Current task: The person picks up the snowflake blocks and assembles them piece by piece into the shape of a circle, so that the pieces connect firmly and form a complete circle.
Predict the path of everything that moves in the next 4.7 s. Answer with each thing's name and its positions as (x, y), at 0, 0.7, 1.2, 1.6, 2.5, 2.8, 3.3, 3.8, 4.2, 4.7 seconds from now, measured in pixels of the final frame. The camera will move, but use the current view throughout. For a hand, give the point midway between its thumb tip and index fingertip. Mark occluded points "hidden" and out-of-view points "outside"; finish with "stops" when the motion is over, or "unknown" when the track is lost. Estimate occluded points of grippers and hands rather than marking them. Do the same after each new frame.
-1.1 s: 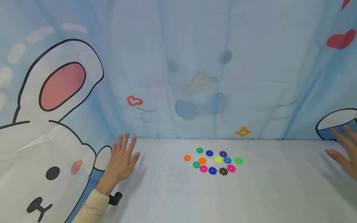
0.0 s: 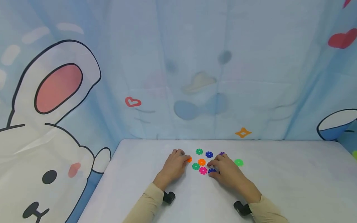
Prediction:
orange snowflake block: (189, 160) (188, 167) (196, 163) (202, 152) (208, 157) (208, 160) (208, 161) (198, 153) (196, 154) (198, 158)
dark blue snowflake block: (212, 171) (214, 173) (219, 157) (220, 148) (215, 153) (213, 156) (212, 157) (203, 150) (201, 150) (204, 153)
pink snowflake block: (203, 170) (203, 170) (203, 170) (203, 170) (203, 170) (203, 170) (203, 170) (203, 170) (203, 173) (206, 179)
left hand: (198, 160) (196, 164) (205, 160) (210, 152) (215, 156) (216, 157) (216, 159) (207, 154) stops
right hand: (218, 170) (220, 172) (227, 156) (231, 146) (226, 152) (225, 155) (221, 155) (213, 169) (213, 178) (214, 177)

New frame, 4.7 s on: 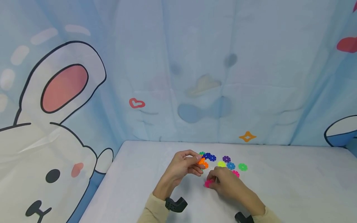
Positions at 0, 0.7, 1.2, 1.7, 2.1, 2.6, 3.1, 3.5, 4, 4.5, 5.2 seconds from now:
orange snowflake block: (201, 161) (205, 162) (207, 162) (206, 161) (207, 161) (207, 160) (207, 161) (208, 161) (208, 166) (200, 167) (195, 165)
dark blue snowflake block: (207, 156) (211, 158) (212, 158) (212, 158) (213, 159) (213, 159) (213, 159) (214, 160) (211, 160) (205, 161) (201, 159)
pink snowflake block: (209, 183) (221, 152) (221, 152) (220, 157) (221, 158) (220, 157) (220, 157) (221, 158) (216, 158) (209, 156) (204, 154)
left hand: (211, 157) (215, 158) (217, 157) (216, 159) (217, 160) (217, 160) (217, 159) (218, 160) (218, 157) (212, 155) (207, 150)
right hand: (217, 181) (230, 150) (229, 151) (227, 154) (228, 155) (229, 155) (229, 155) (229, 156) (228, 155) (224, 156) (210, 178)

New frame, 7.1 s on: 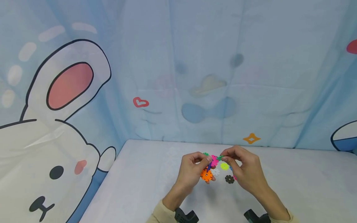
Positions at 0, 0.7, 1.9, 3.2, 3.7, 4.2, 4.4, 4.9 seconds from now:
orange snowflake block: (207, 175) (205, 174) (206, 173) (213, 178) (213, 179) (213, 182) (210, 174) (208, 172)
dark blue snowflake block: (209, 167) (206, 166) (205, 165) (212, 173) (212, 174) (213, 175) (206, 168) (201, 167)
pink snowflake block: (214, 161) (209, 160) (204, 158) (214, 167) (214, 168) (215, 169) (205, 162) (197, 161)
green snowflake block: (220, 158) (214, 155) (207, 152) (218, 160) (218, 161) (217, 162) (206, 155) (196, 153)
white snowflake block: (216, 172) hidden (221, 171) (225, 152) (224, 154) (222, 156) (210, 148) (196, 146)
orange snowflake block: (210, 168) (210, 168) (210, 168) (210, 168) (210, 168) (210, 168) (210, 168) (214, 175)
left hand: (221, 158) (215, 155) (211, 154) (223, 161) (223, 162) (222, 162) (214, 156) (203, 149)
right hand: (231, 156) (230, 151) (227, 171) (236, 150) (234, 153) (232, 153) (230, 149) (218, 174)

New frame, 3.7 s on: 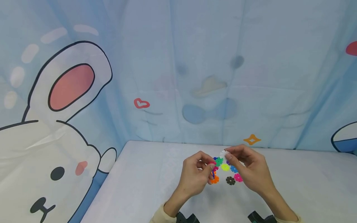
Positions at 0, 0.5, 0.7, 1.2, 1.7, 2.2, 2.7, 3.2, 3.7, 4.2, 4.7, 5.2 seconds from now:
orange snowflake block: (214, 180) (214, 183) (210, 175) (209, 173) (212, 178) (215, 184) (218, 191) (217, 192) (215, 193) (218, 196) (220, 195) (207, 178)
dark blue snowflake block: (213, 175) (214, 176) (206, 169) (202, 168) (205, 172) (209, 178) (213, 184) (212, 185) (211, 186) (213, 188) (214, 188) (199, 173)
pink snowflake block: (215, 169) (215, 170) (206, 163) (198, 162) (200, 166) (204, 170) (208, 176) (208, 177) (207, 178) (209, 180) (209, 180) (194, 168)
green snowflake block: (219, 162) (218, 163) (207, 156) (197, 154) (200, 158) (205, 162) (210, 167) (210, 169) (210, 170) (211, 172) (210, 171) (193, 159)
white snowflake block: (224, 155) (223, 157) (210, 149) (197, 147) (201, 150) (206, 154) (213, 160) (214, 162) (214, 162) (215, 164) (213, 164) (195, 152)
orange snowflake block: (212, 172) (212, 172) (212, 172) (215, 177) (218, 181) (220, 173) (223, 156) (221, 159) (221, 160) (219, 163) (218, 161) (198, 147)
left hand: (224, 163) (223, 163) (214, 157) (204, 150) (209, 152) (215, 156) (222, 161) (223, 162) (223, 163) (223, 165) (221, 164) (205, 153)
right hand: (235, 153) (232, 154) (230, 150) (219, 175) (224, 181) (227, 171) (232, 156) (232, 159) (230, 157) (231, 161) (228, 159) (223, 164)

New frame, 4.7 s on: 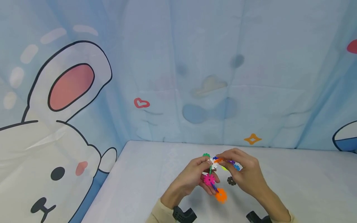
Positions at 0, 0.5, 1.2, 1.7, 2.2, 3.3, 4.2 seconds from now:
orange snowflake block: (221, 195) (207, 177) (208, 179) (209, 178) (213, 174) (224, 171) (227, 186)
dark blue snowflake block: (215, 188) (200, 173) (201, 174) (201, 173) (206, 171) (217, 171) (219, 182)
pink snowflake block: (209, 180) (194, 168) (195, 169) (195, 168) (199, 167) (209, 169) (212, 178)
green snowflake block: (210, 171) (193, 159) (194, 161) (194, 160) (196, 159) (204, 162) (209, 169)
white snowflake block: (213, 164) (195, 152) (197, 154) (195, 153) (195, 152) (200, 156) (208, 161)
orange snowflake block: (218, 160) (198, 146) (199, 148) (198, 147) (197, 146) (200, 150) (211, 154)
green snowflake block: (206, 155) (206, 155) (205, 156) (207, 167) hidden (219, 148) (217, 147)
left hand: (222, 163) (205, 152) (206, 151) (205, 152) (206, 154) (215, 157) (222, 163)
right hand: (228, 159) (224, 163) (215, 159) (218, 168) (220, 172) (228, 146) (227, 146)

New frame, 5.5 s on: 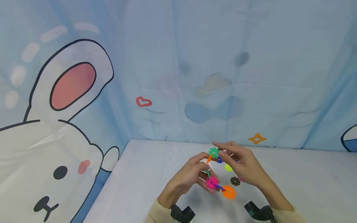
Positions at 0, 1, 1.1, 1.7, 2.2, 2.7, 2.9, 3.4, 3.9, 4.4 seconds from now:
orange snowflake block: (229, 192) (221, 182) (221, 183) (225, 187) (228, 179) (232, 188) (233, 190) (231, 193) (231, 194) (227, 189)
dark blue snowflake block: (220, 187) (213, 180) (213, 181) (217, 184) (220, 179) (224, 186) (224, 188) (222, 190) (222, 192) (218, 187)
pink snowflake block: (212, 182) (204, 178) (205, 178) (208, 182) (211, 178) (216, 184) (215, 186) (213, 188) (213, 189) (210, 184)
green snowflake block: (209, 174) (200, 171) (200, 172) (204, 174) (205, 172) (210, 177) (210, 178) (208, 180) (208, 180) (205, 177)
white snowflake block: (207, 165) (197, 164) (197, 164) (200, 167) (200, 165) (205, 169) (205, 170) (204, 172) (203, 172) (199, 169)
orange snowflake block: (209, 159) (198, 156) (198, 157) (201, 159) (200, 157) (206, 160) (207, 162) (206, 163) (205, 164) (201, 161)
green snowflake block: (214, 153) (202, 150) (202, 151) (205, 153) (202, 151) (208, 154) (209, 155) (210, 157) (209, 158) (204, 155)
dark blue snowflake block: (220, 160) (224, 168) (225, 169) (222, 159) (220, 153) (218, 150) (217, 152) (216, 154) (213, 154) (210, 151)
left hand: (222, 161) (211, 152) (212, 153) (216, 155) (215, 152) (219, 156) (221, 157) (220, 158) (219, 159) (214, 157)
right hand: (226, 147) (229, 168) (230, 168) (232, 158) (231, 152) (230, 149) (229, 151) (228, 153) (226, 153) (239, 156)

